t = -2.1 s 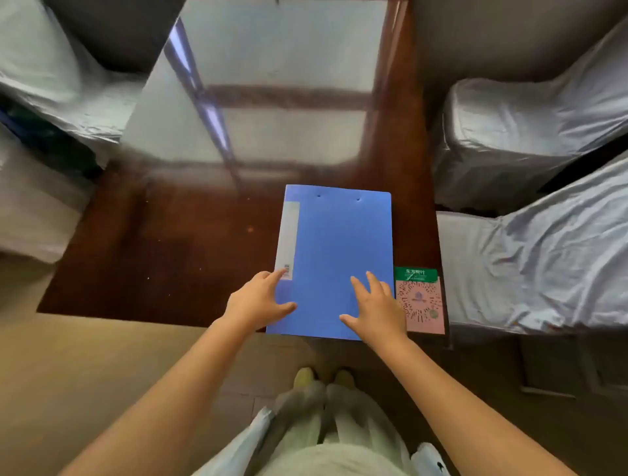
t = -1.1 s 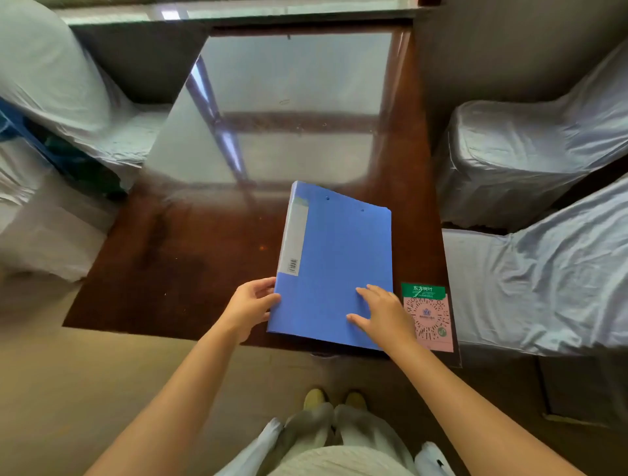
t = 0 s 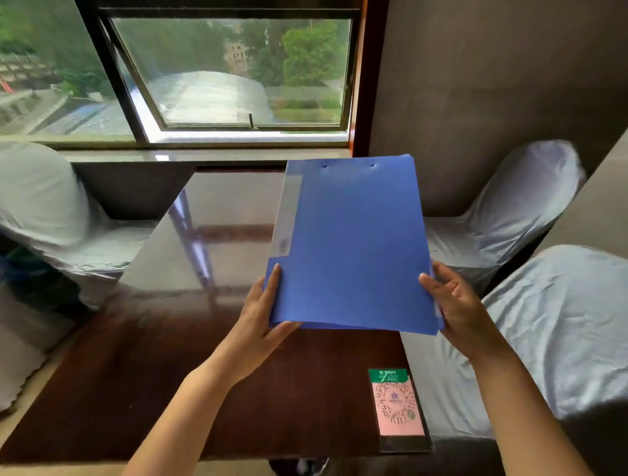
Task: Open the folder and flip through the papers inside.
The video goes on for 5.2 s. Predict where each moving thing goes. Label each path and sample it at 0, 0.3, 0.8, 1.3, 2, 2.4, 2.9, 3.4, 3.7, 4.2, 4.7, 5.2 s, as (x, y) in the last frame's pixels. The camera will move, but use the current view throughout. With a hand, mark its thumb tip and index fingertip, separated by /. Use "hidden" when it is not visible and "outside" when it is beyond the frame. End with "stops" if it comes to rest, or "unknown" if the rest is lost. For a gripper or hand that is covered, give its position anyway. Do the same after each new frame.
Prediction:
blue folder: (350, 243) (353, 245) (278, 236) (285, 252) (271, 243) (279, 244) (294, 239) (309, 249) (303, 254) (282, 242) (277, 241) (274, 250)
orange-bordered menu sheet: hidden (369, 261) (371, 238) (374, 262) (345, 228) (301, 231) (341, 210) (299, 241) (265, 248) (247, 234) (241, 237) (243, 242)
orange-bordered menu sheet: hidden hidden hidden hidden (398, 246) (384, 250) (418, 253) (410, 266) (394, 258) (380, 249) (371, 240) (362, 251)
left hand: (296, 317)/(275, 261) (278, 279)/(289, 266) (266, 314)/(273, 296) (267, 330)/(266, 314) (266, 326)/(260, 306) (281, 330)/(280, 311) (291, 329)/(289, 308) (305, 339)/(307, 318) (285, 343)/(283, 319) (268, 336)/(265, 314) (266, 334)/(260, 310) (268, 336)/(263, 316)
right hand: (417, 273)/(408, 255) (435, 287)/(426, 259) (436, 290)/(430, 264) (440, 313)/(430, 274) (376, 279)/(421, 240) (287, 260)/(307, 223) (366, 225)/(379, 200) (298, 217)/(268, 214) (298, 257)/(289, 231) (453, 322)/(441, 279) (446, 295)/(446, 291) (433, 259)/(440, 233)

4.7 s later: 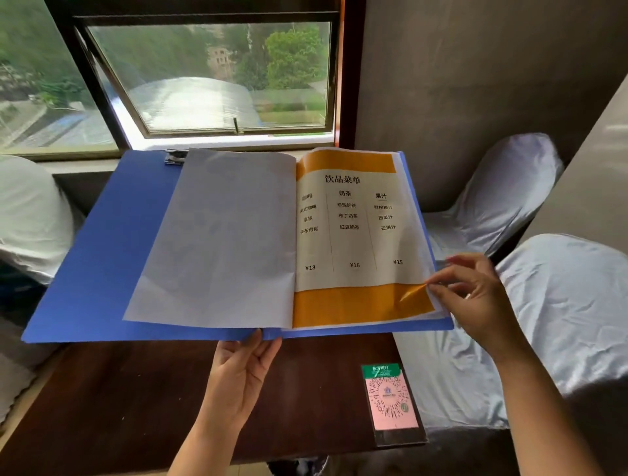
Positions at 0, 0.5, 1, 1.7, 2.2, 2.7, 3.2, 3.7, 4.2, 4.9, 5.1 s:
blue folder: (263, 243) (261, 252) (271, 254) (263, 253) (261, 242) (250, 246) (267, 253) (264, 255) (261, 248) (294, 245) (310, 249)
orange-bordered menu sheet: (226, 240) (228, 246) (184, 305) hidden hidden hidden hidden hidden hidden hidden hidden
orange-bordered menu sheet: (355, 238) (346, 249) (250, 217) (226, 249) (226, 240) (217, 242) hidden hidden hidden hidden hidden
menu sheet with drink photos and blank back: hidden (386, 310) (369, 254) (352, 245) (354, 238) (342, 240) (250, 220) (236, 245) (229, 242) (249, 212) hidden
left hand: (255, 336)/(248, 312) (257, 338)/(251, 319) (270, 338)/(266, 314) (255, 335)/(250, 315) (255, 331)/(249, 306) (249, 331)/(241, 307) (264, 338)/(260, 310) (259, 345)/(253, 319) (249, 340)/(240, 324) (216, 331)/(228, 305) (224, 315)/(242, 302)
right hand: (429, 288)/(428, 283) (414, 254)/(419, 228) (273, 292)/(293, 234) (398, 288)/(415, 241) (414, 289)/(410, 285) (424, 248)/(414, 234) (290, 297)/(269, 255) (319, 293)/(312, 267) (418, 299)/(419, 266) (394, 301)/(399, 262) (384, 300)/(387, 264)

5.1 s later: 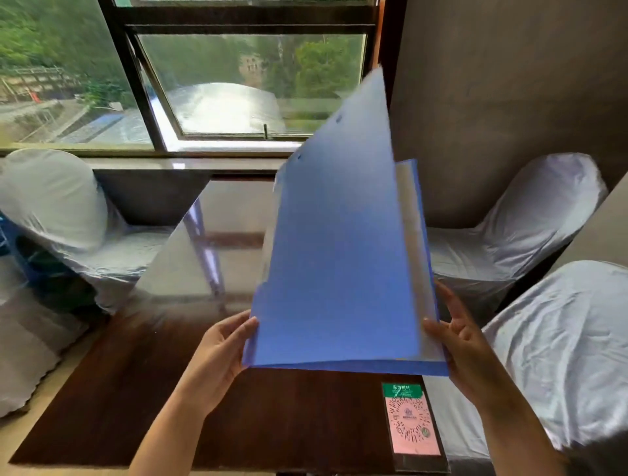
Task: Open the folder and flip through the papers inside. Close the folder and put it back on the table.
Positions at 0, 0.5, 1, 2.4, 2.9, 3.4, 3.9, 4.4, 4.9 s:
blue folder: (343, 260) (346, 278) (325, 337) (320, 375) (323, 377) stops
left hand: (255, 320)/(272, 308) (261, 327)/(274, 318) (259, 376)/(271, 375) outside/(300, 438) outside/(301, 443) outside/(303, 443) outside/(303, 443) outside/(302, 441) outside/(305, 445)
right hand: (418, 319)/(421, 281) (424, 318)/(411, 292) (385, 369)/(381, 362) outside/(366, 444) outside/(370, 446) outside/(375, 446) outside/(374, 446) outside/(376, 444) (379, 475)/(377, 441)

